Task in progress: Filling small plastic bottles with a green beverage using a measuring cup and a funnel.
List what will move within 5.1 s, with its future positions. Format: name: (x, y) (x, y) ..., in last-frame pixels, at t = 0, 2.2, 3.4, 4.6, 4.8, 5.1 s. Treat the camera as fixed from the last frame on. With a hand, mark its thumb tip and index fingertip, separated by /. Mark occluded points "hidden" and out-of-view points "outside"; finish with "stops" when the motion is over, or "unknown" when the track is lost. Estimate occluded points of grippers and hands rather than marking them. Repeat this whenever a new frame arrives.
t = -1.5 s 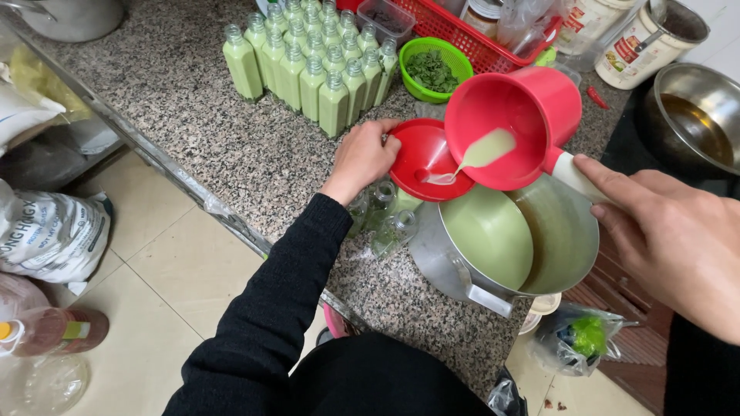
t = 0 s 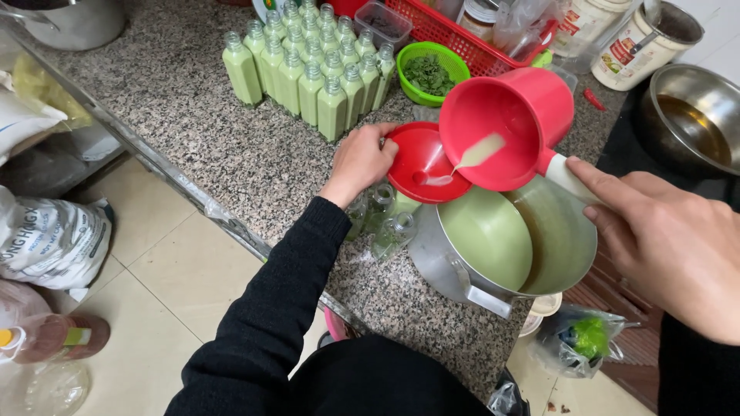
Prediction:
red measuring cup with white handle: (506, 129) (485, 209) (501, 214) (491, 226) (492, 219) (492, 207)
red plastic funnel: (425, 161) (503, 191) (516, 196) (515, 216) (516, 209) (517, 198)
small plastic bottle of green drink: (405, 205) (405, 205) (373, 106) (254, 81) stops
left hand: (393, 142)/(398, 123) (368, 164)/(367, 153) (378, 57)/(359, 60) (261, 65)/(253, 61) (265, 59)/(250, 44) (332, 81)/(336, 96)
right hand: (594, 213)/(576, 159) (534, 272)/(530, 249) (555, 284)/(553, 261) (523, 298)/(508, 291) unknown

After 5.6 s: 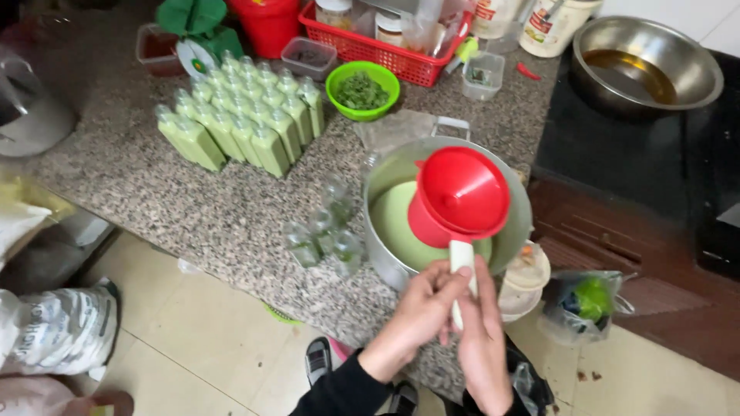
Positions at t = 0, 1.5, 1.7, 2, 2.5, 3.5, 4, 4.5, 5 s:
red measuring cup with white handle: (451, 210) (460, 188) (461, 190) (461, 191) (467, 193) (471, 203) (458, 210) (463, 203) (452, 199)
red plastic funnel: (464, 191) (474, 170) (475, 174) (475, 175) (477, 180) (480, 183) (455, 191) (462, 178) (453, 179)
left hand: (467, 270)/(473, 274) (467, 231)/(468, 235) (463, 230)/(462, 247) (462, 229)/(462, 245) (465, 231)/(461, 250) (492, 240)/(490, 250) (433, 253)/(440, 246) (322, 272)/(296, 258) (311, 256)/(299, 222)

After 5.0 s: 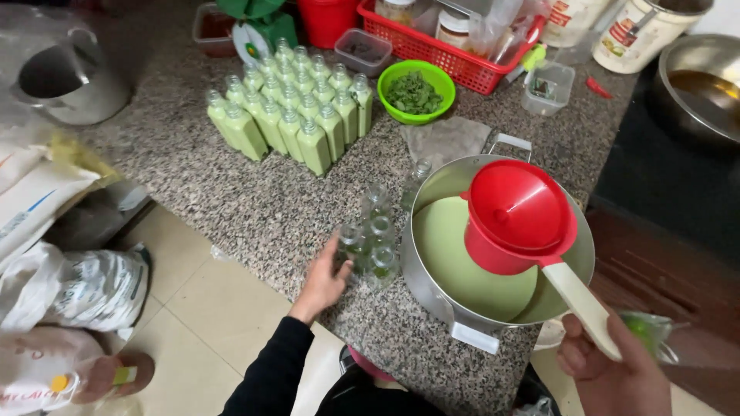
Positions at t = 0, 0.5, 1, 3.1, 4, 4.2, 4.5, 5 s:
red measuring cup with white handle: (515, 229) (518, 224) (525, 235) hidden (513, 245) (505, 238) (464, 244) (487, 233)
red plastic funnel: (519, 207) (526, 207) (534, 215) hidden (443, 184) (420, 184) (399, 162) (403, 140)
small clear plastic bottle with green bits: (353, 245) (365, 236) (373, 182) hidden hidden hidden hidden hidden
left hand: (350, 264)/(341, 226) (368, 254)/(364, 217) (360, 197)/(370, 166) (488, 206)/(449, 169) (392, 183)/(403, 160) (371, 186)/(382, 160) (350, 167)/(359, 144) (358, 148)/(361, 121)
right hand: (612, 316)/(576, 297) (609, 324)/(586, 315) (619, 337)/(584, 348) unknown

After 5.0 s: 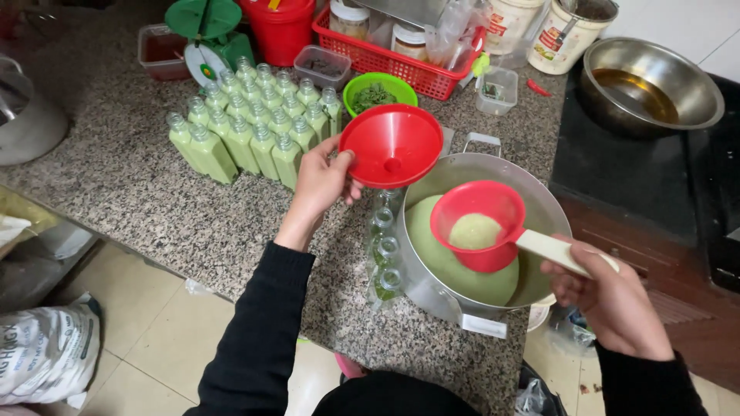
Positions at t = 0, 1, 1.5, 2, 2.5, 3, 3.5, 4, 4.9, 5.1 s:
red measuring cup with white handle: (478, 225) (499, 178) (483, 166) (474, 165) stops
red plastic funnel: (390, 146) (388, 194) stops
left hand: (348, 157)/(345, 131) (352, 198)/(343, 171) stops
right hand: (572, 250)/(551, 241) (616, 240)/(593, 212) (578, 228)/(567, 197) (564, 228)/(555, 195) stops

